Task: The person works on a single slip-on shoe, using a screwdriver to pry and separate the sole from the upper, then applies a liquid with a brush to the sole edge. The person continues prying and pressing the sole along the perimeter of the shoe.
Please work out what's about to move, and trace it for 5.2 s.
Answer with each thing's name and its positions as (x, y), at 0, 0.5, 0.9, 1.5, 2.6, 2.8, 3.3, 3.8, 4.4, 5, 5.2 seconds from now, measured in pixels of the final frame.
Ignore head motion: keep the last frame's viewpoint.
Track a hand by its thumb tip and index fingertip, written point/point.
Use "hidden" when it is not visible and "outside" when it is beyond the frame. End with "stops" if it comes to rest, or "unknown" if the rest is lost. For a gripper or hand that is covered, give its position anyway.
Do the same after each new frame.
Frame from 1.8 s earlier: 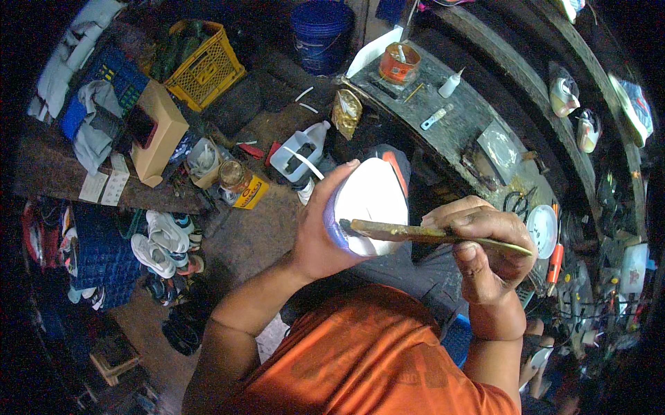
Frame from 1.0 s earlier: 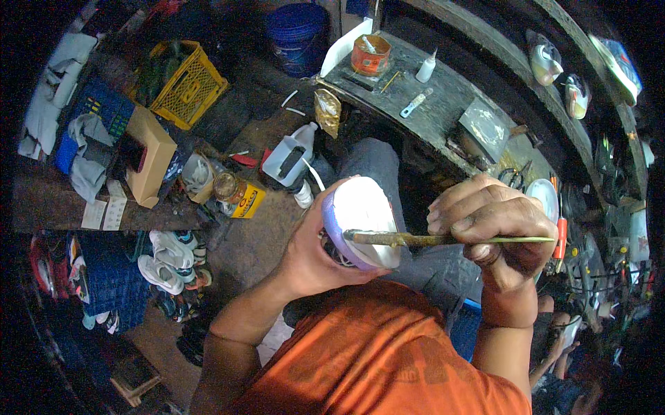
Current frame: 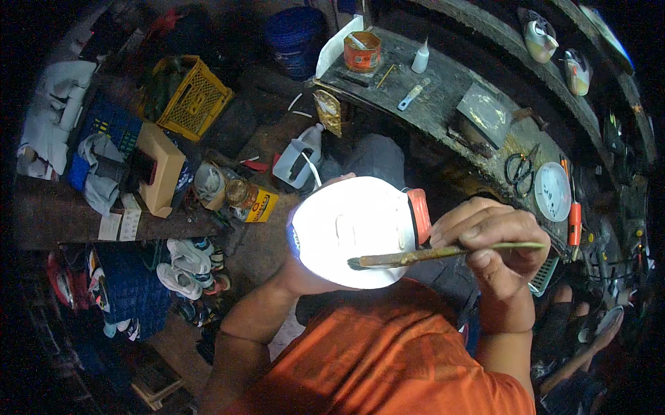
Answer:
purple shoe with white sole and orange heel: (359, 230) (355, 228) (347, 202) (335, 192) (377, 262) (373, 262) (357, 229) (310, 182) (283, 194) (304, 193) (303, 197)
wooden-handled glue brush: (442, 252) (437, 272) (404, 300) (387, 302) (454, 285) (453, 267) (440, 282) (465, 115) (376, 28) (381, 29) (407, 22)
left hand: (381, 281)/(366, 198) (367, 267)/(345, 192) (368, 225)/(313, 178) (349, 218)/(293, 183) (385, 228)/(405, 243) (389, 222)/(410, 233) (325, 199)/(362, 194) (269, 204)/(314, 163) (237, 181)/(283, 163) (262, 161)/(296, 161) (262, 167)/(291, 163)
right hand: (461, 263)/(459, 240) (447, 294)/(444, 268) (417, 324)/(419, 297) (397, 327)/(401, 307) (470, 320)/(459, 307) (467, 304)/(460, 284) (450, 304)/(450, 287) (474, 125)/(472, 106) (377, 28)/(379, 23) (388, 26)/(389, 21) (409, 19)/(408, 19)

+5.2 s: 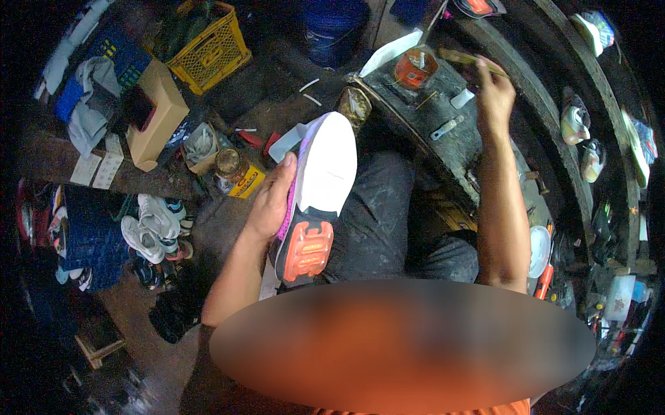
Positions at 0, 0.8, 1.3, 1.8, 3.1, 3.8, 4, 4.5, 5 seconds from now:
purple shoe with white sole and orange heel: (317, 197) (362, 230) (360, 241) (363, 239) (358, 240) (357, 239) (354, 239) (363, 229) (353, 222)
wooden-handled glue brush: (471, 61) (444, 206) (442, 228) (433, 248) (467, 272) (453, 286) (464, 274) (429, 283) (408, 271)
left hand: (285, 154)/(310, 156) (350, 178)/(380, 191) (349, 179)/(376, 189) (357, 181)/(382, 195) (353, 198)/(382, 222) (334, 178)/(377, 197) (333, 180)/(373, 196) (329, 174)/(371, 188) (312, 177)/(359, 182)
right hand: (476, 60)/(472, 58) (458, 201)/(451, 184) (451, 228)/(451, 209) (440, 248)/(435, 231) (471, 288)/(470, 275) (450, 301)/(458, 285) (457, 289)/(465, 264) (425, 304)/(431, 275) (410, 293)/(408, 268)

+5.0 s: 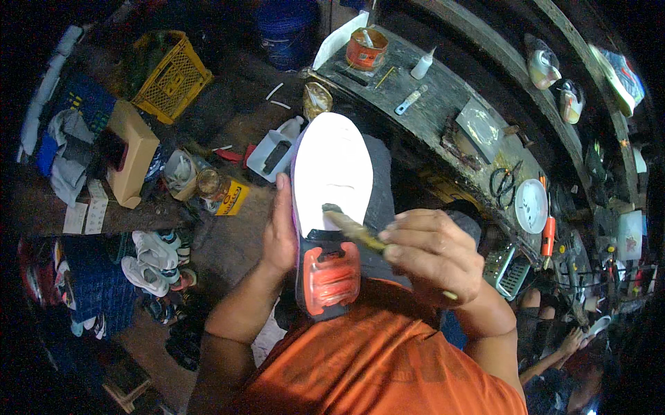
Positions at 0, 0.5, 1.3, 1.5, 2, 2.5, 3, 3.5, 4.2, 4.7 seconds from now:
purple shoe with white sole and orange heel: (328, 212) (319, 195) (318, 192) (322, 191) (321, 194) (325, 196) (314, 187) (310, 182) (318, 193) (375, 199)
wooden-handled glue brush: (387, 249) (383, 251) (411, 217) (390, 252) (390, 258) (414, 234) (450, 128) (401, 35) (377, 37) (376, 37)
left hand: (277, 176)/(327, 171) (260, 203)/(291, 169) (273, 206)/(291, 173) (281, 204)/(297, 164) (281, 214)/(300, 174) (286, 228)/(304, 178) (261, 188)/(289, 157) (266, 161)/(294, 149) (275, 150)/(305, 145) (355, 154)/(392, 185)
right hand: (395, 272)/(385, 246) (400, 260)/(394, 255) (416, 227)/(419, 214) (397, 263)/(398, 250) (387, 274)/(397, 257) (426, 239)/(428, 219) (467, 124)/(455, 117) (409, 31)/(409, 31) (379, 34)/(407, 29) (557, 186)/(553, 189)

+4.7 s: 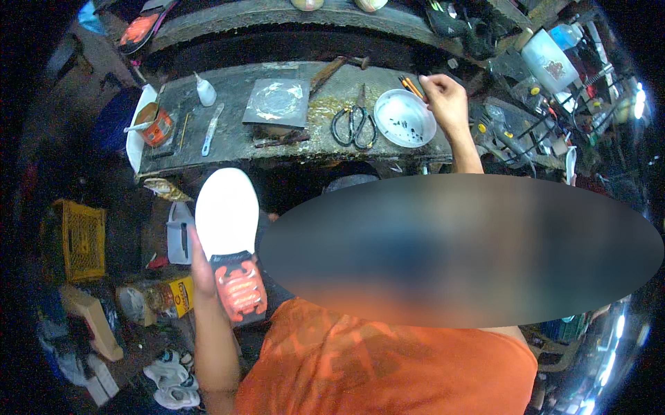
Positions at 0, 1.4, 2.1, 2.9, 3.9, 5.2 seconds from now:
purple shoe with white sole and orange heel: (231, 244) (305, 241) (315, 242) stops
orange-handled screwdriver: hidden (418, 241) (358, 266) (352, 268) stops
left hand: (188, 224)/(237, 220) (294, 197)/(315, 210) (306, 203)/(320, 210) (307, 206)/(322, 217) (304, 205)/(315, 215) (307, 207)/(316, 216)
right hand: (419, 77)/(420, 83) (410, 246)/(413, 219) (345, 274)/(357, 258) (343, 274)/(353, 259) (341, 274)/(351, 258) (346, 276)/(353, 260)

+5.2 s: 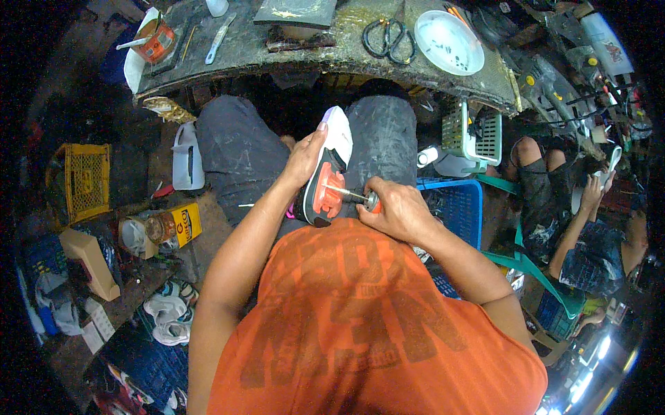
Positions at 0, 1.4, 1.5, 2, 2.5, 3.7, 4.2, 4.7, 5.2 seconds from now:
purple shoe with white sole and orange heel: (327, 167) (271, 148) (272, 149) (275, 148) (273, 148) (282, 146) stops
orange-handled screwdriver: (372, 202) (368, 200) (367, 198) (363, 203) (362, 203) (359, 194) (352, 200) stops
left hand: (325, 125)/(335, 138) (226, 153)/(246, 125) (228, 154)/(247, 125) (235, 155)/(249, 128) (233, 156)/(248, 130) (239, 148)/(262, 124) (243, 149)/(266, 127) (240, 149)/(261, 125) (241, 149)/(266, 126)
right hand: (362, 209)/(372, 192) (351, 208)/(367, 193) (351, 206)/(367, 191) (350, 210)/(364, 192) (349, 210)/(363, 193) (346, 201)/(363, 185) (341, 207)/(354, 189) stops

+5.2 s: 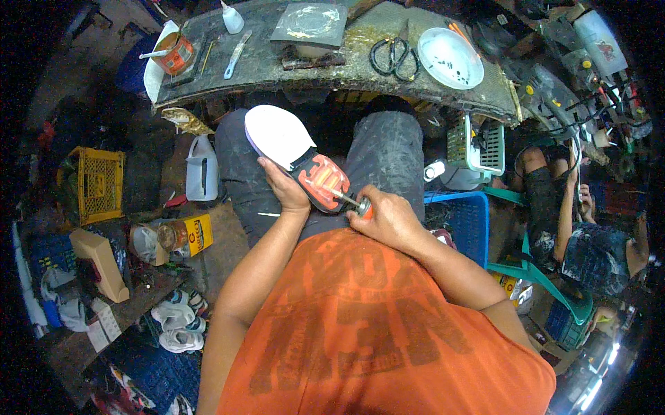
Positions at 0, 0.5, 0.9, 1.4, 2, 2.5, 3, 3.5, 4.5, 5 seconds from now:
purple shoe with white sole and orange heel: (296, 158) (289, 161) (297, 160) (298, 159) (298, 159) (298, 157) (303, 156) (335, 180) (329, 176) (321, 173)
orange-handled screwdriver: (364, 209) (397, 182) (372, 208) (369, 213) (368, 216) (365, 212) (383, 188) (394, 192) (385, 207) (368, 204)
left hand: (257, 160)/(280, 139) (251, 176)/(280, 149) (265, 173)/(291, 151) (269, 173)/(296, 151) (277, 173)/(295, 152) (273, 167)/(292, 153) (258, 151)/(290, 134) (320, 140)/(346, 155) (308, 144)/(338, 154) (307, 153)/(338, 152)
right hand: (349, 216)/(363, 200) (375, 180)/(390, 179) (357, 212)/(373, 203) (355, 217)/(370, 206) (353, 222)/(367, 208) (350, 219)/(364, 205) (366, 193)/(382, 181) (384, 196)/(393, 185) (375, 212)/(383, 200) (358, 209)/(367, 199)

